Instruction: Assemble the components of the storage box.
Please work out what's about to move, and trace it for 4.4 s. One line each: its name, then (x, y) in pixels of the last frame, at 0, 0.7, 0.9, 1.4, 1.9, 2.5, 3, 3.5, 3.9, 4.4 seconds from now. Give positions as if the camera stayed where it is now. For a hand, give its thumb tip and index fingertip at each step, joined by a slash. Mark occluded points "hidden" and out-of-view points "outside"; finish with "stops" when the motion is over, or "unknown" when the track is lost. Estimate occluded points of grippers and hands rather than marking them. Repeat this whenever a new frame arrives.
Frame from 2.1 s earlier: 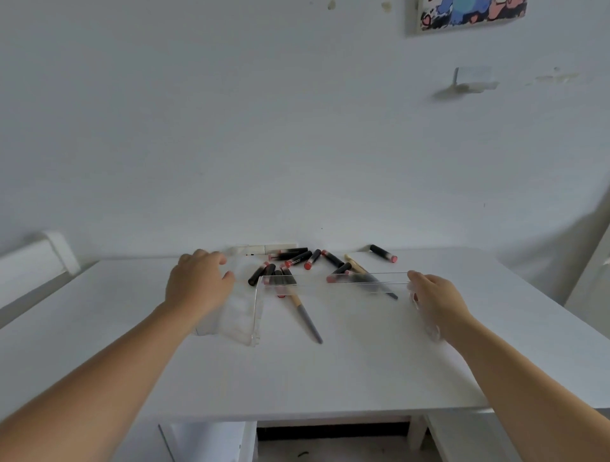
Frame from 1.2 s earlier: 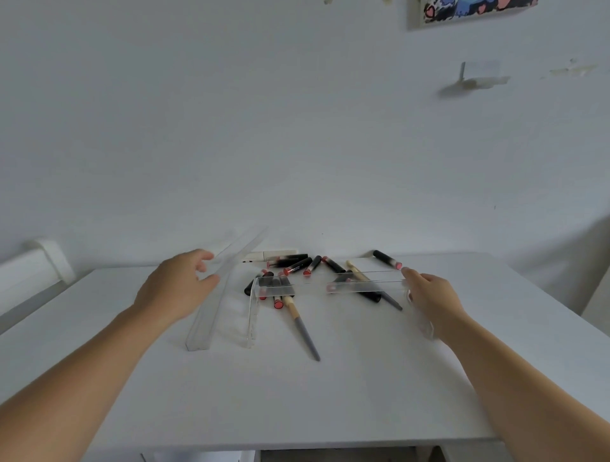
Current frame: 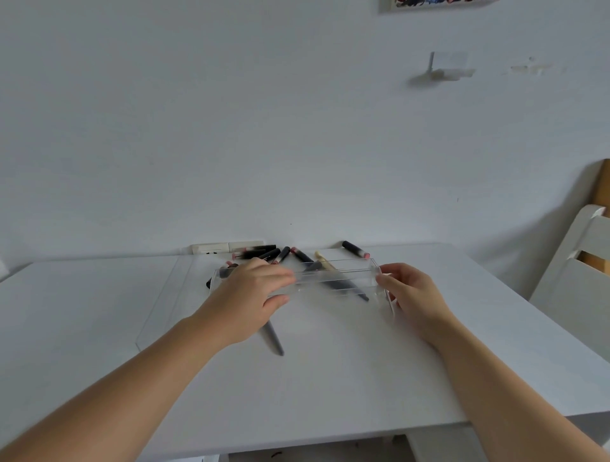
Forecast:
clear acrylic tray: (300, 279) (303, 282) (302, 282) (298, 284) (298, 286) (300, 290) (297, 293) (288, 299) stops
clear acrylic tray: (167, 303) (167, 303) (167, 303) (167, 303) (167, 303) (167, 303) (167, 303) (157, 305) (151, 308) (214, 259)
left hand: (285, 296)/(292, 279) (276, 300)/(263, 261) (250, 275)/(236, 250) (214, 288)/(218, 258) (217, 292)/(231, 260) (219, 294)/(224, 259) (222, 288)/(225, 260) (177, 294)/(153, 297) (163, 307)/(143, 320) (214, 287)/(207, 273)
right hand: (378, 277)/(374, 270) (378, 282)/(376, 275) (378, 282)/(375, 276) (379, 281)/(376, 272) (380, 285)/(376, 274) (384, 287)/(381, 275) (381, 279)/(380, 279) (381, 270)/(383, 272) (375, 278)/(377, 278) (373, 288)/(374, 280)

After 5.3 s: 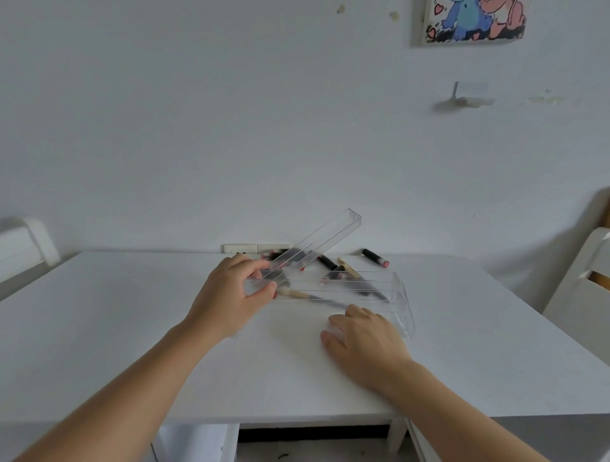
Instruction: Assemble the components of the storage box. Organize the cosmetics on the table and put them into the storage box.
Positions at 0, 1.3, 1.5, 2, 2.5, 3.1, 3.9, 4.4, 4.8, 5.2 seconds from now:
clear acrylic tiered stand: (322, 299) (320, 290) (320, 291) (326, 293) (324, 297) (322, 306) (326, 313) stops
clear acrylic tray: (322, 296) (322, 296) (322, 296) (322, 296) (322, 296) (325, 306) (327, 312) stops
clear acrylic tray: (305, 251) (323, 306) (322, 306) (326, 313) (324, 316) (322, 330) (326, 337) (327, 331) stops
left hand: (272, 284)/(271, 267) (299, 312)/(292, 297) (292, 318)/(290, 299) (274, 293)/(265, 271) (240, 310)/(250, 309) (235, 325)/(237, 310) (241, 327)/(245, 302) (266, 256)/(259, 244) (273, 270)/(264, 257) (266, 274)/(265, 260)
right hand: (324, 325)/(335, 331) (403, 293)/(398, 285) (400, 298)/(394, 288) (399, 303)/(393, 295) (402, 312)/(394, 298) (405, 323)/(406, 311) (406, 320)/(408, 293) (365, 248)/(358, 233) (288, 260)/(281, 239) (280, 262)/(275, 254)

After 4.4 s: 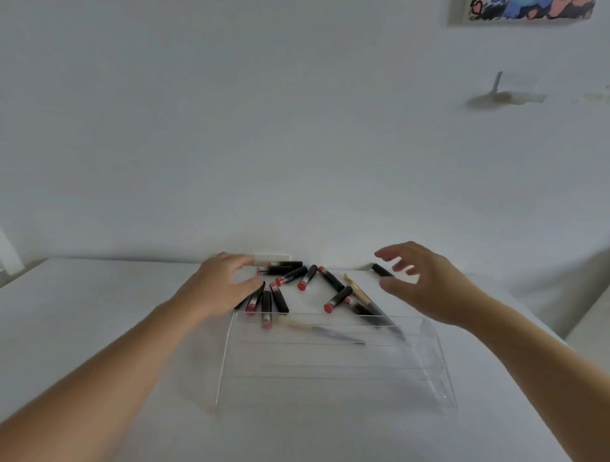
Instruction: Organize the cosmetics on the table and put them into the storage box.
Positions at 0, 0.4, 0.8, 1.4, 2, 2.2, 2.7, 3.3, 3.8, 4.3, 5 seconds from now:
bunch of black and pink lipsticks: (255, 301) (255, 301) (250, 295) (242, 293) (235, 279) (237, 273) (279, 267) (298, 318) (300, 322) (289, 323) (289, 323)
bunch of black and pink lipsticks: (294, 274) (294, 274) (286, 272) (278, 272) (312, 269) (313, 274) (353, 265) (358, 326) (355, 327) (361, 320) (361, 320)
black and pink lipstick: (274, 271) (274, 271) (274, 271) (274, 271) (274, 271) (274, 271) (274, 271) (274, 271) (274, 271) (254, 273) (226, 277)
left hand: (261, 277)/(254, 259) (269, 292)/(259, 272) (261, 296)/(260, 275) (245, 287)/(253, 267) (243, 274)/(254, 256) (246, 268)/(252, 247) (288, 275)/(305, 246) (309, 324)/(327, 292) (314, 335)/(324, 288) (265, 274)/(271, 270) (234, 275)/(233, 270)
right hand: (382, 279)/(374, 258) (287, 280)/(281, 251) (278, 279)/(272, 267) (274, 277)/(275, 276) (303, 282)/(307, 273) (303, 282)/(310, 279) (339, 273)/(342, 274) (341, 333)/(342, 320) (333, 346)/(340, 319) (367, 288)/(365, 289) (383, 276)/(389, 277)

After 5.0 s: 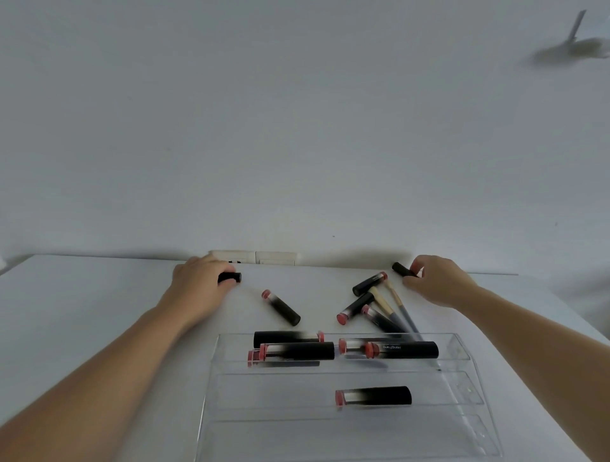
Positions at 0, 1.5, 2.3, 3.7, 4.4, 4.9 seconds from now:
black and pink lipstick: (225, 277) (275, 284) (272, 317) (284, 394) (277, 403) (273, 403)
black and pink lipstick: (281, 308) (283, 284) (281, 310) (281, 389) (272, 396) (260, 396)
bunch of black and pink lipsticks: (406, 272) (357, 303) (407, 290) (393, 410) (428, 386) (428, 386)
left hand: (233, 276)/(233, 270) (284, 295)/(288, 286) (286, 323)/(293, 306) (306, 400)/(297, 322) (298, 414)/(296, 331) (314, 319)/(315, 315)
right hand: (407, 276)/(413, 277) (353, 328)/(345, 315) (388, 302)/(375, 287) (366, 430)/(366, 326) (407, 307)/(412, 291) (377, 321)/(406, 294)

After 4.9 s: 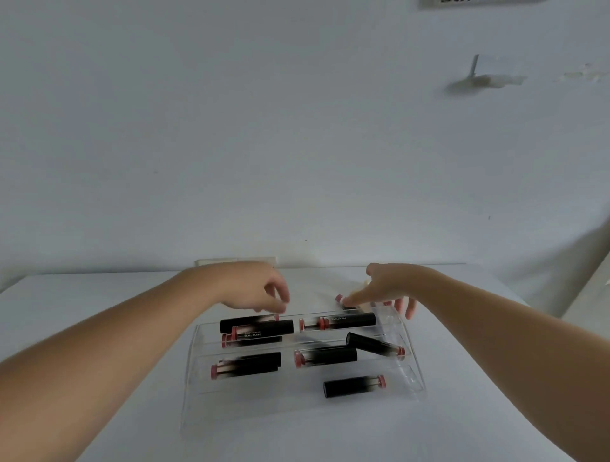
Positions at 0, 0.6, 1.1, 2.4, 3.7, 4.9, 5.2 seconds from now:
grey-handled makeup brush: hidden (314, 321) (291, 306) (247, 407) (274, 408) stops
bunch of makeup brushes and a lipstick: (362, 303) (349, 298) (349, 297) (291, 400) (313, 393) stops
black and pink lipstick: (263, 330) (263, 330) (263, 330) (263, 330) (263, 330) (224, 290) (224, 300)
black and pink lipstick: (249, 323) (249, 323) (249, 323) (249, 323) (249, 323) (254, 322) (269, 319)
left hand: (288, 307)/(290, 305) (281, 317)/(281, 320) (268, 309)/(266, 306) (248, 412)/(250, 401) (280, 337)/(282, 300) (227, 287)/(232, 284) (229, 299)/(233, 290)
right hand: (343, 306)/(370, 284) (345, 301)/(342, 294) (339, 292)/(335, 291) (267, 406)/(282, 390) (346, 315)/(347, 296) (268, 316)/(272, 317) (287, 315)/(289, 312)

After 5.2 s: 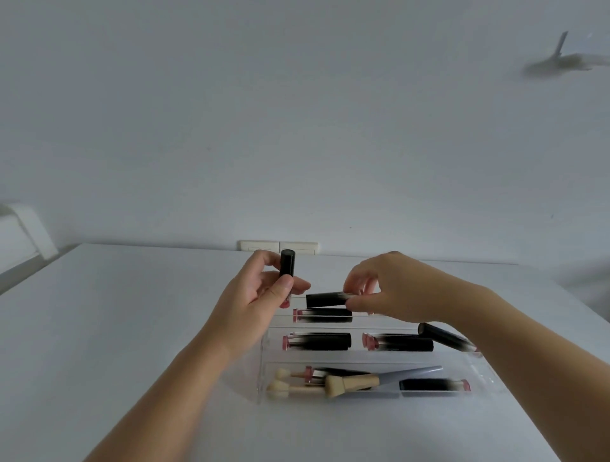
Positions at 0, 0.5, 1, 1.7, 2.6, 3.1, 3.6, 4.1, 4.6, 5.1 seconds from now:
black and pink lipstick: (286, 276) (271, 262) (269, 271) (280, 290) stops
black and pink lipstick: (334, 299) (322, 280) (295, 295) (304, 292) (300, 289) stops
left hand: (289, 276)/(291, 269) (275, 262)/(277, 256) (275, 266)/(276, 263) (300, 292)/(291, 277) (285, 305)/(286, 283) stops
right hand: (343, 299)/(344, 297) (323, 274)/(324, 266) (292, 288)/(295, 282) (296, 285)/(298, 277) (299, 299)/(291, 271) (288, 302)/(294, 274) (287, 298)/(295, 277) (289, 298)/(295, 281) (290, 304)/(289, 278) (292, 303)/(292, 280)

